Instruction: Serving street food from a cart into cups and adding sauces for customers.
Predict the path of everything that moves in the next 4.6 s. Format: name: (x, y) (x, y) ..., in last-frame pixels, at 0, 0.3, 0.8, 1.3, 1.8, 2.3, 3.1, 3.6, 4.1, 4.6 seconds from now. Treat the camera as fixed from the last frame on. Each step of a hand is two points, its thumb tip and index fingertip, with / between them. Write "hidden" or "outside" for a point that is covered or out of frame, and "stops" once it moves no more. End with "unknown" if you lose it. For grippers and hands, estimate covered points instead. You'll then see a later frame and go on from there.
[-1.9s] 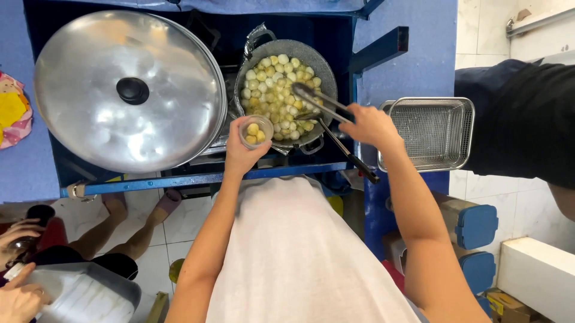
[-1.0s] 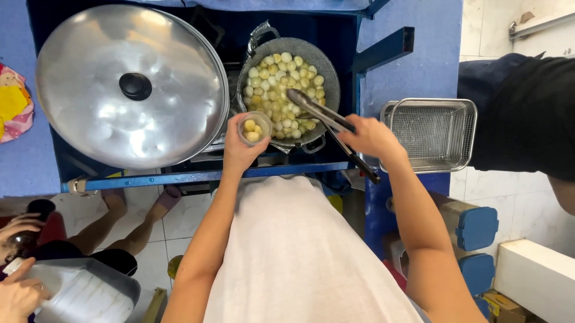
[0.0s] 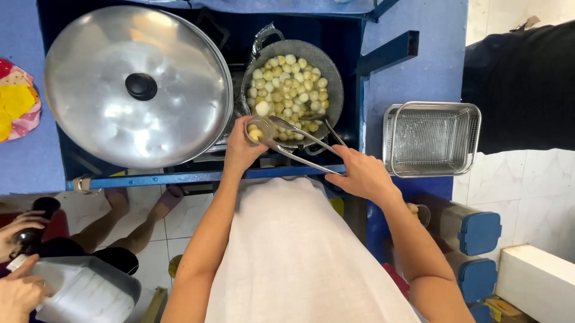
metal tongs: (304, 146) (322, 116) (309, 103) (298, 144) (332, 91) (308, 142) (405, 144) (420, 161) (369, 131) (292, 121)
clear plastic cup: (259, 131) (259, 130) (250, 138) (255, 129) (252, 131) (258, 123) (381, 194) (407, 191) (412, 189) (412, 189)
clear plastic cup: hidden hidden hidden hidden hidden hidden (346, 187) (310, 205) (287, 165) (246, 139)
left hand: (274, 141)/(253, 119) (276, 140)/(253, 116) (267, 146)/(242, 125) (270, 138)/(248, 118) (269, 140)/(244, 118) (274, 133)/(251, 110) (347, 208)/(356, 171) (309, 233)/(322, 196) (288, 189)/(294, 145) (262, 149)/(238, 121)
right hand: (329, 177)/(333, 148) (345, 148)/(349, 129) (332, 122)/(334, 112) (324, 174)/(328, 149) (344, 105)/(350, 98) (336, 176)/(341, 151) (377, 204)/(408, 192) (398, 190)/(420, 196) (374, 167)/(386, 158) (318, 135)/(320, 138)

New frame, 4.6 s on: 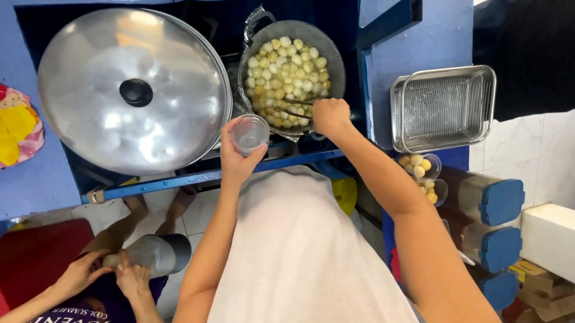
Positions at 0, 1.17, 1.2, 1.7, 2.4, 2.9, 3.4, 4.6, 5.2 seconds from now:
metal tongs: (295, 108) (294, 118) (295, 117) (302, 137) (301, 118) (295, 64) (303, 129) (310, 114) (312, 116)
clear plastic cup: (250, 135) (251, 129) (250, 129) (256, 126) (257, 124) (247, 129) (257, 123) (258, 131) (261, 130)
left hand: (267, 143)/(239, 117) (265, 137)/(243, 117) (265, 137)/(243, 117) (270, 134)/(251, 115) (271, 133)/(248, 115) (262, 134)/(240, 120) (274, 131)/(250, 114) (274, 140)/(251, 119) (274, 140)/(253, 119)
right hand: (322, 120)/(325, 122) (315, 133)/(321, 122) (317, 134)/(323, 122) (328, 158)/(333, 137) (326, 136)/(335, 116) (321, 82)/(326, 73) (330, 152)/(339, 128) (329, 134)/(335, 129) (339, 141)/(347, 120)

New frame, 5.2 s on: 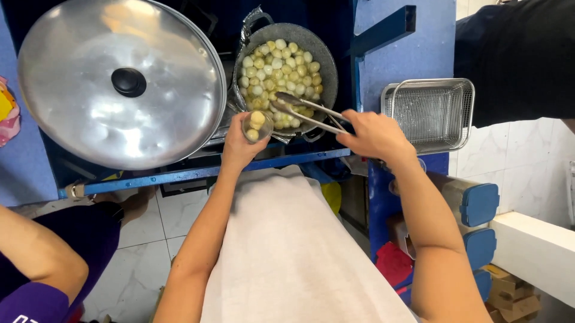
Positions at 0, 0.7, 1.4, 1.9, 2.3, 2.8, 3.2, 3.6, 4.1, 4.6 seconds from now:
metal tongs: (309, 114) (310, 107) (286, 116) (300, 104) (306, 101) (331, 94) (340, 103) (375, 174) (417, 186) (433, 194)
clear plastic cup: (257, 127) (249, 111) (245, 111) (240, 117) (246, 110) (261, 90) (277, 129) (355, 212) (398, 212) (402, 214)
left hand: (270, 137)/(250, 115) (267, 120)/(239, 100) (265, 117)/(231, 96) (260, 123)/(227, 102) (264, 117)/(234, 96) (280, 100)/(250, 76) (301, 152)/(289, 109) (357, 233)/(365, 199) (389, 245)/(387, 202) (392, 243)/(387, 209)
right hand: (336, 139)/(343, 119) (344, 140)/(348, 114) (313, 127)/(314, 126) (329, 119)/(331, 110) (328, 125)/(331, 111) (341, 140)/(355, 117) (325, 145)/(341, 141) (352, 223)/(380, 212) (394, 221)/(418, 222) (406, 225)/(432, 225)

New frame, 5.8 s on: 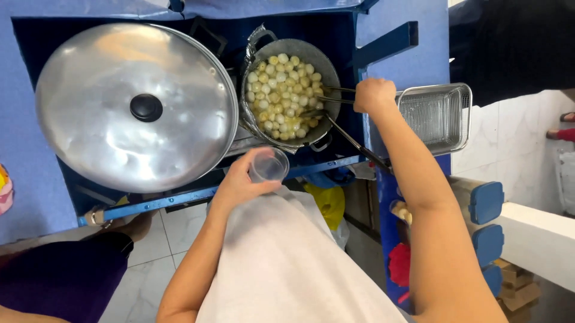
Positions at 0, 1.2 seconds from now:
metal tongs: (336, 94) (327, 133)
clear plastic cup: (269, 167) (279, 127)
left hand: (281, 188)/(271, 152) (293, 135)/(274, 113)
right hand: (365, 102)/(366, 101) (362, 152)/(358, 126)

